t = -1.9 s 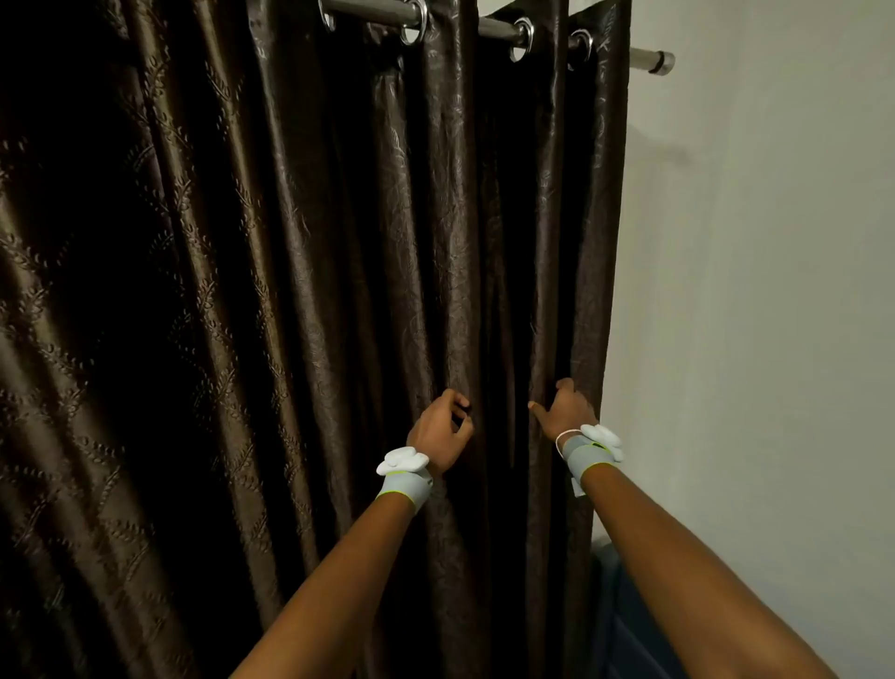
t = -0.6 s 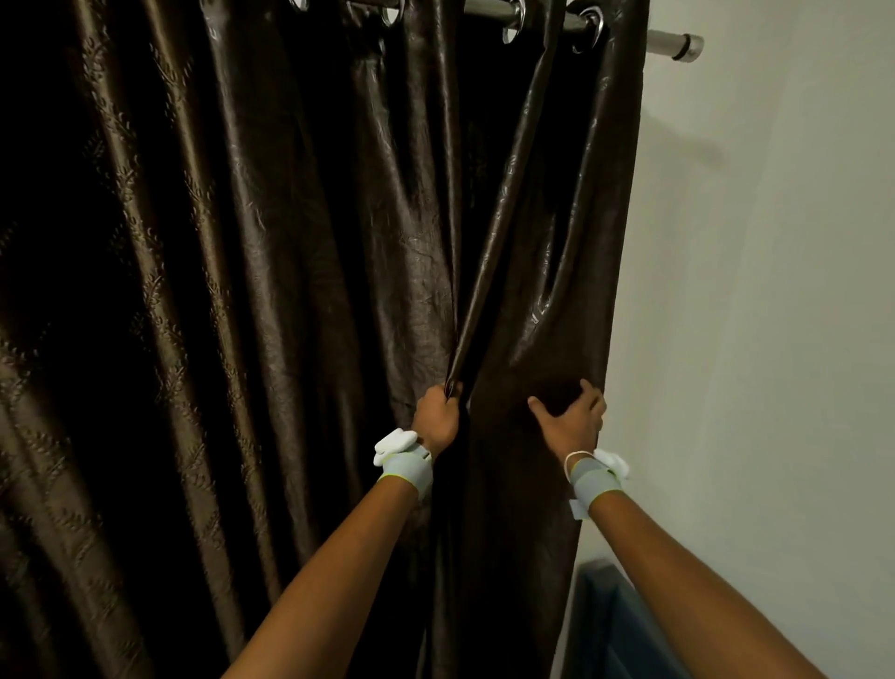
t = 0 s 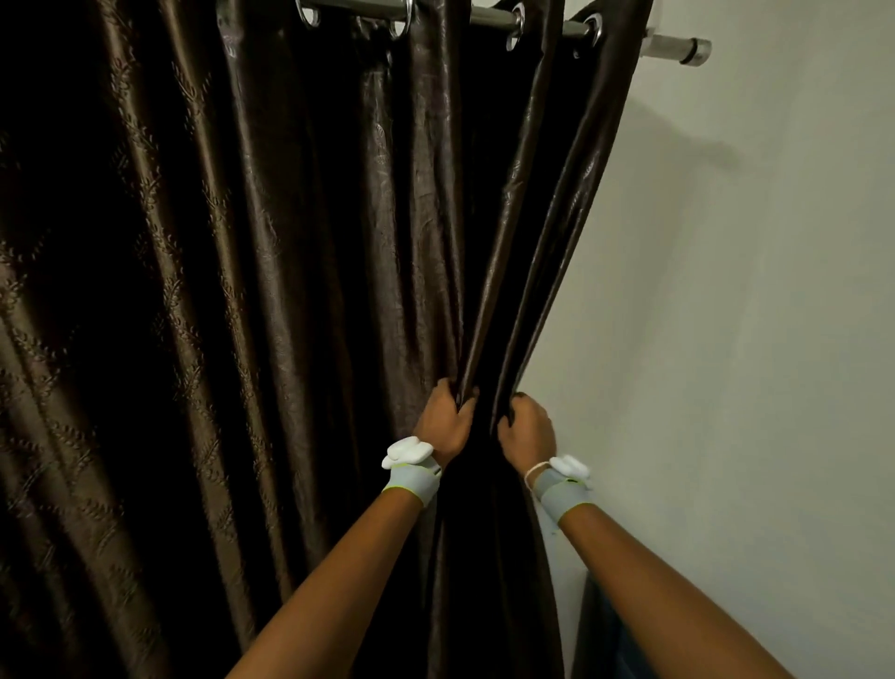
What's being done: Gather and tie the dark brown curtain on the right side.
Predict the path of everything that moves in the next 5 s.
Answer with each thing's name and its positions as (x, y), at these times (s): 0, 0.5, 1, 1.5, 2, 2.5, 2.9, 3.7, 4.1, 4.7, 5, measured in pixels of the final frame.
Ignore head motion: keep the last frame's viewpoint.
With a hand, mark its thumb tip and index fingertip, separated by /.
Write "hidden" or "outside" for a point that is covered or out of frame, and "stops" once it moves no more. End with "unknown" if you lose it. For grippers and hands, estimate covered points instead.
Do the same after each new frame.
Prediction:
glossy dark brown curtain: (434, 336) (399, 335) (420, 345) (419, 345) (436, 342) (436, 346) (440, 347) (461, 355) (470, 356) (473, 355) (478, 354)
left hand: (480, 392)/(463, 395) (446, 390)/(434, 391) (488, 457)/(470, 415) (450, 410)/(443, 410) (477, 390)/(461, 389) (432, 400)/(427, 402) (478, 419)/(466, 418) (460, 405)/(437, 421) (482, 416)/(467, 413) (461, 384)/(441, 406) (463, 410)/(432, 424)
right hand: (503, 415)/(505, 416) (441, 441)/(434, 420) (463, 396)/(485, 401) (473, 399)/(476, 394) (484, 402)/(487, 395) (523, 392)/(528, 393) (486, 444)/(484, 412) (495, 429)/(493, 420) (496, 447)/(497, 413) (484, 434)/(482, 420) (493, 435)/(489, 424)

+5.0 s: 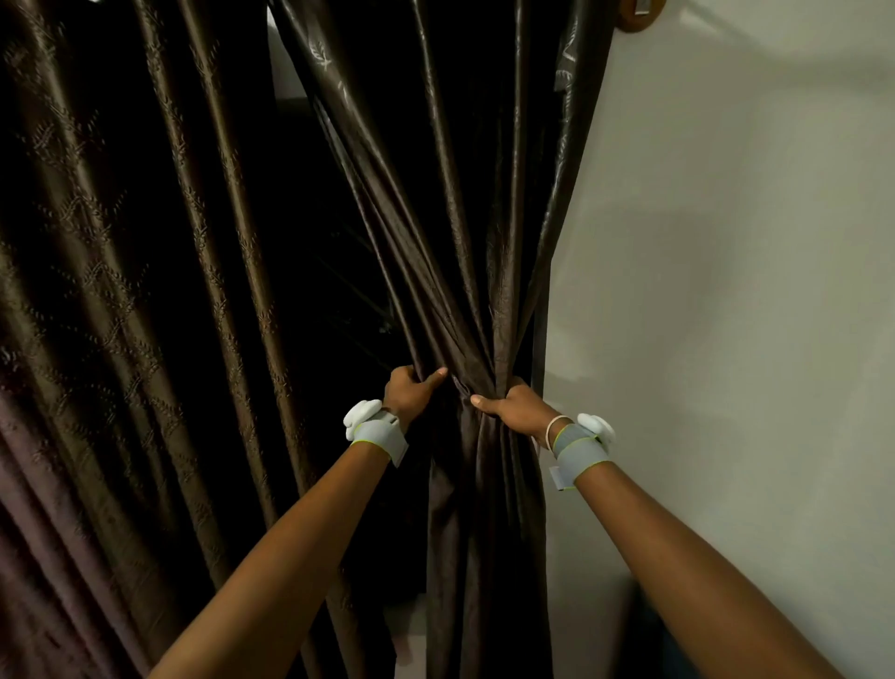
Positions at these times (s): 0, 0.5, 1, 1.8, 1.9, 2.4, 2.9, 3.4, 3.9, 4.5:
glossy dark brown curtain: (475, 315) (470, 314) (477, 314) (479, 321) (480, 323) (482, 322) (481, 324) (482, 332) stops
left hand: (449, 368)/(426, 379) (464, 387)/(445, 383) (476, 359)/(453, 353) (502, 389)/(480, 385) (491, 399)/(466, 394) (467, 424)/(452, 421) (477, 417)/(481, 426) (515, 423)/(501, 406) (495, 425)/(493, 409) (493, 428)/(498, 411)
right hand: (476, 397)/(483, 388) (455, 421)/(454, 395) (458, 405)/(463, 385) (475, 407)/(465, 400) (474, 399)/(469, 393) (466, 384)/(472, 390) (458, 382)/(483, 389) (471, 375)/(473, 393) (527, 398)/(514, 388) (512, 443)/(499, 448)

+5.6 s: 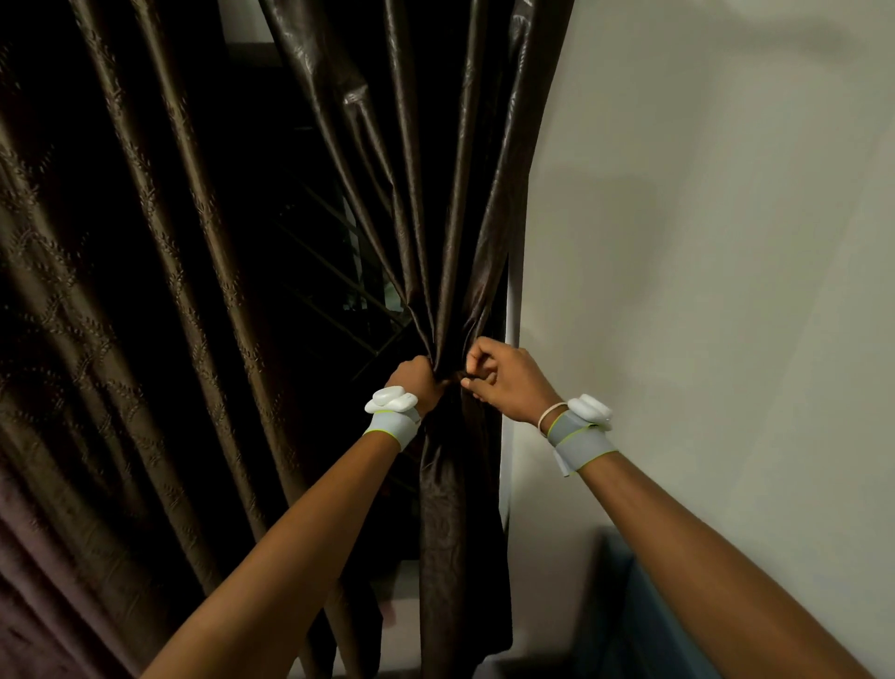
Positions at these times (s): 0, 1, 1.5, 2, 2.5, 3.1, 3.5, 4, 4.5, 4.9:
glossy dark brown curtain: (452, 297) (433, 294) (438, 296) (440, 296) (443, 294) (439, 299) (441, 300) (459, 295) (462, 289) (454, 289)
left hand: (455, 378)/(429, 376) (449, 382)/(446, 372) (455, 387)/(459, 377) (446, 364)/(436, 359) (465, 352)/(442, 361) (444, 374)/(430, 377) (437, 377)/(444, 372) (436, 377)/(442, 378) (458, 385)/(451, 389) (425, 378)/(409, 388)
right hand: (466, 380)/(469, 366) (449, 363)/(443, 364) (455, 365)/(443, 362) (452, 386)/(446, 366) (460, 386)/(446, 375) (453, 402)/(434, 384) (457, 402)/(446, 386) (471, 388)/(465, 384) (478, 357)/(485, 354) (508, 356)/(562, 323)

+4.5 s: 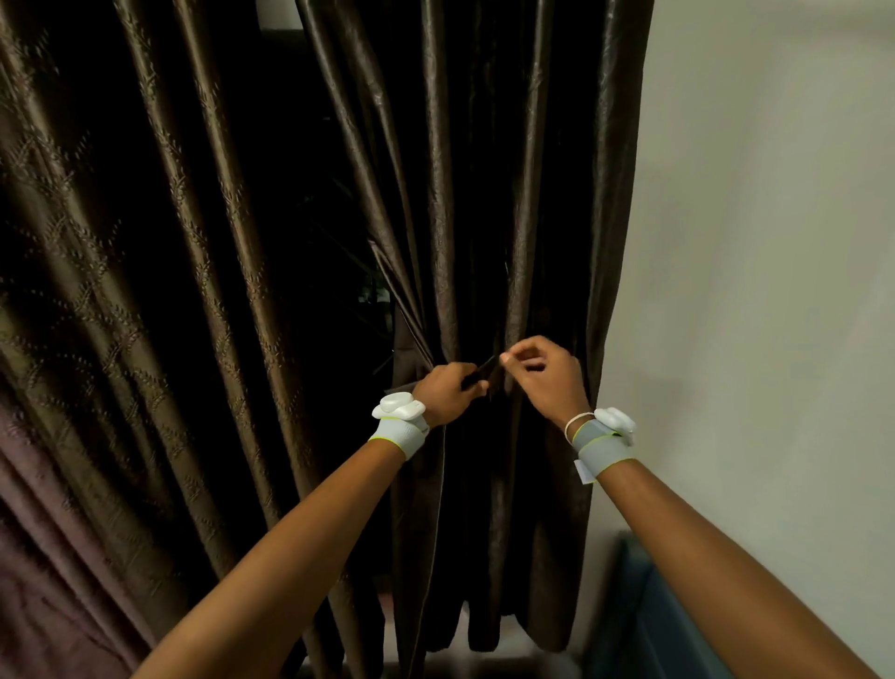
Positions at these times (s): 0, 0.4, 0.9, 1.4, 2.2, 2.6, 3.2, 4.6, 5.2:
glossy dark brown curtain: (492, 287) (484, 287) (468, 291) (474, 292) (475, 293) (472, 294) (478, 295) (475, 287) (464, 291)
left hand: (485, 385)/(477, 389) (452, 377)/(434, 386) (400, 348)/(401, 349) (442, 354)/(444, 347) (429, 377)/(420, 382) (432, 389)/(428, 383) (464, 370)/(466, 366) (487, 364)/(475, 359) (464, 378)/(447, 368)
right hand: (508, 357)/(514, 355) (538, 357)/(594, 325) (453, 389)/(459, 379) (450, 382)/(476, 356) (462, 392)/(472, 370) (454, 396)/(466, 374) (446, 400)/(459, 376) (515, 383)/(518, 385) (449, 370)/(483, 388)

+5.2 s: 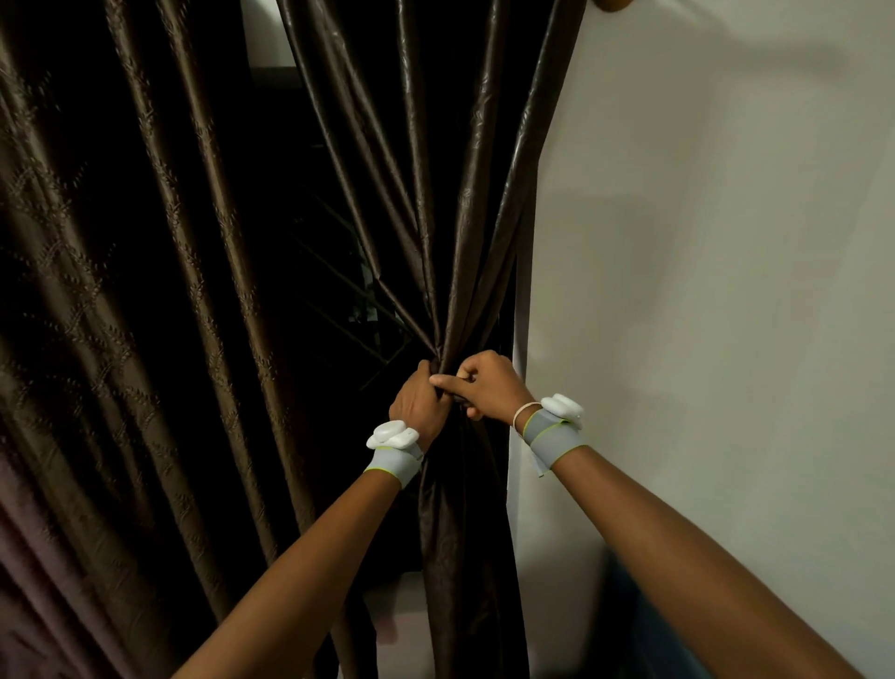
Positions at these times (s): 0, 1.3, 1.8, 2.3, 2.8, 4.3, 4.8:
left hand: (450, 386)/(433, 377) (462, 413)/(455, 369) (443, 391)/(436, 373) (459, 368)/(452, 359) (462, 366)/(443, 372) (461, 369)/(456, 377) (435, 383)/(441, 382)
right hand: (434, 378)/(467, 394) (461, 385)/(468, 379) (451, 382)/(450, 374) (482, 391)/(454, 387) (467, 389)/(456, 388) (456, 411)/(454, 402) (474, 393)/(469, 388)

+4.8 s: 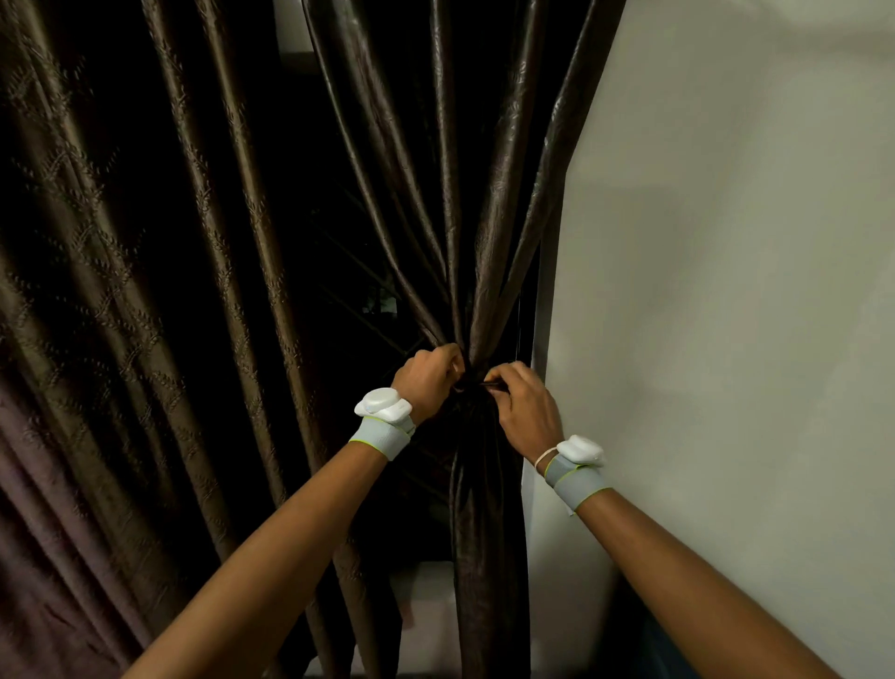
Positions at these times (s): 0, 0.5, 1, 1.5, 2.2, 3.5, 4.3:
left hand: (456, 376)/(461, 375) (468, 381)/(470, 379) (466, 376)/(469, 374) (461, 370)/(465, 365) (488, 384)/(481, 378) (467, 382)/(471, 386) (471, 378)/(459, 384)
right hand: (495, 388)/(490, 383) (487, 361)/(489, 354) (478, 371)/(476, 364) (463, 398)/(484, 377) (465, 405)/(493, 391) (489, 388)/(487, 394) (496, 395)/(498, 405)

